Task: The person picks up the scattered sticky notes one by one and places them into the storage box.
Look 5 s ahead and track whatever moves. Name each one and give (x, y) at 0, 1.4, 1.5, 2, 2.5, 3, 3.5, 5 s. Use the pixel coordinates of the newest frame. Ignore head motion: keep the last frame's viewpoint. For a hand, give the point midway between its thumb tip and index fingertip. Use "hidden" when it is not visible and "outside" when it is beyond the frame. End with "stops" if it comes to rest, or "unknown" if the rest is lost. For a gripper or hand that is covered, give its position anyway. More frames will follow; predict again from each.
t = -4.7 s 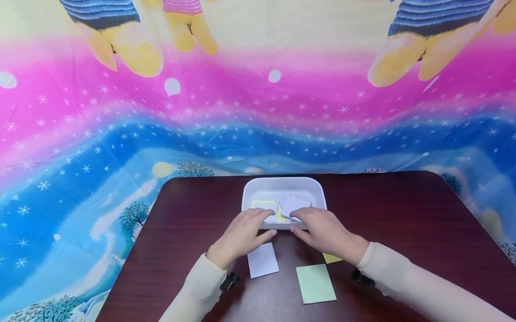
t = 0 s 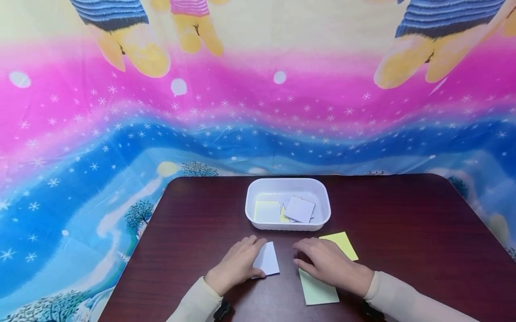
pale blue sticky note pad: (264, 259) (264, 263) (264, 263) (263, 259) (262, 252) (261, 244) (262, 236) (261, 218)
left hand: (268, 260) (270, 254) (270, 254) (269, 250) (267, 244) (267, 236) (265, 229) (264, 212)
right hand: (297, 257) (296, 252) (296, 252) (296, 251) (297, 247) (298, 242) (297, 238) (299, 228)

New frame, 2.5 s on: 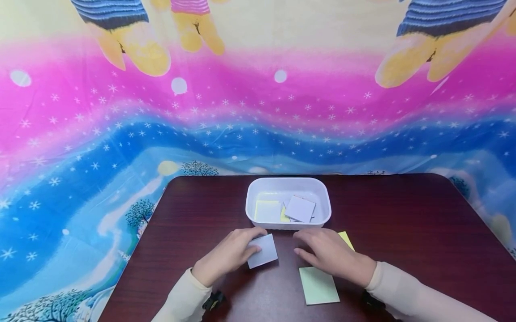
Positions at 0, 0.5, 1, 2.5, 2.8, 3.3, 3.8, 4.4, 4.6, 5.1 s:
pale blue sticky note pad: (262, 251) (261, 243) (262, 236) (262, 218) (261, 216) (261, 210) (261, 204) (263, 199) stops
left hand: (267, 243) (267, 235) (266, 229) (265, 211) (264, 209) (264, 202) (264, 196) (267, 191) stops
right hand: (297, 246) (298, 241) (297, 237) (299, 228) (299, 227) (301, 223) stops

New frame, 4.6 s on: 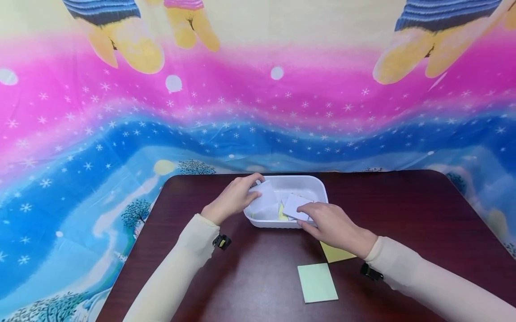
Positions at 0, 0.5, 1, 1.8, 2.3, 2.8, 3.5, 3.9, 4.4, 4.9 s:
pale blue sticky note pad: (261, 198) (264, 199) (268, 201) (271, 204) stops
left hand: (266, 189) (268, 190) (272, 192) (274, 197) stops

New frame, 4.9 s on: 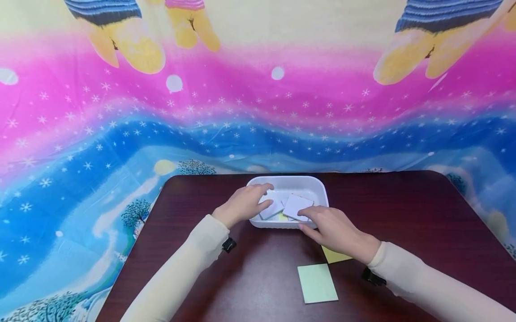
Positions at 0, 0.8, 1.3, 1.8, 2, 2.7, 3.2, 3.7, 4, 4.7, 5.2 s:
left hand: (276, 196) (279, 205) (278, 210) (277, 216) (277, 217) (282, 224) (286, 227) (289, 233) (293, 237) (298, 244) (303, 248)
right hand: (302, 222) (303, 225) (304, 228) (302, 232) (304, 233) (311, 234) (312, 235) (319, 238) (323, 240) (332, 238) (336, 238)

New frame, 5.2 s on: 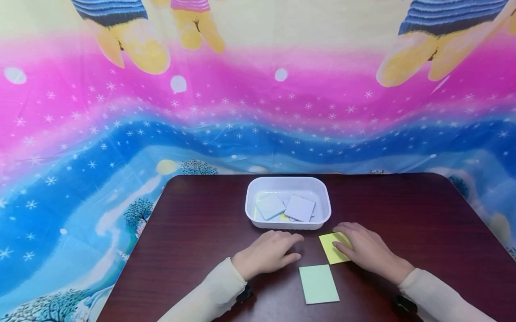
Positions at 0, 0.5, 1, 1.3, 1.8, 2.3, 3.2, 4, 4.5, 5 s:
left hand: (304, 248) (304, 248) (303, 246) (302, 245) (302, 245) (301, 245) (301, 243) (305, 238) (304, 234) (301, 231)
right hand: (338, 239) (334, 244) (334, 248) (334, 249) (335, 250) (336, 247) (336, 242) (335, 238) stops

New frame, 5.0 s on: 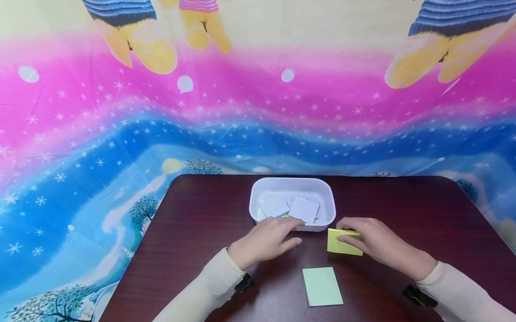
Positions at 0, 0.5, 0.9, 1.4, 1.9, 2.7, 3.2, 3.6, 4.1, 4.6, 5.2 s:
yellow sticky note pad: (345, 242) (343, 240) (341, 236) (336, 233) (336, 229) (328, 222) (323, 214) (319, 209) (312, 204) (305, 209) (303, 210)
left hand: (306, 232) (300, 225) (296, 221) (293, 219) (288, 218) (283, 213) (280, 210) stops
right hand: (341, 237) (338, 235) (336, 232) (332, 228) (333, 225) (325, 217) (320, 208) (316, 203) (310, 197) (304, 202) (302, 201)

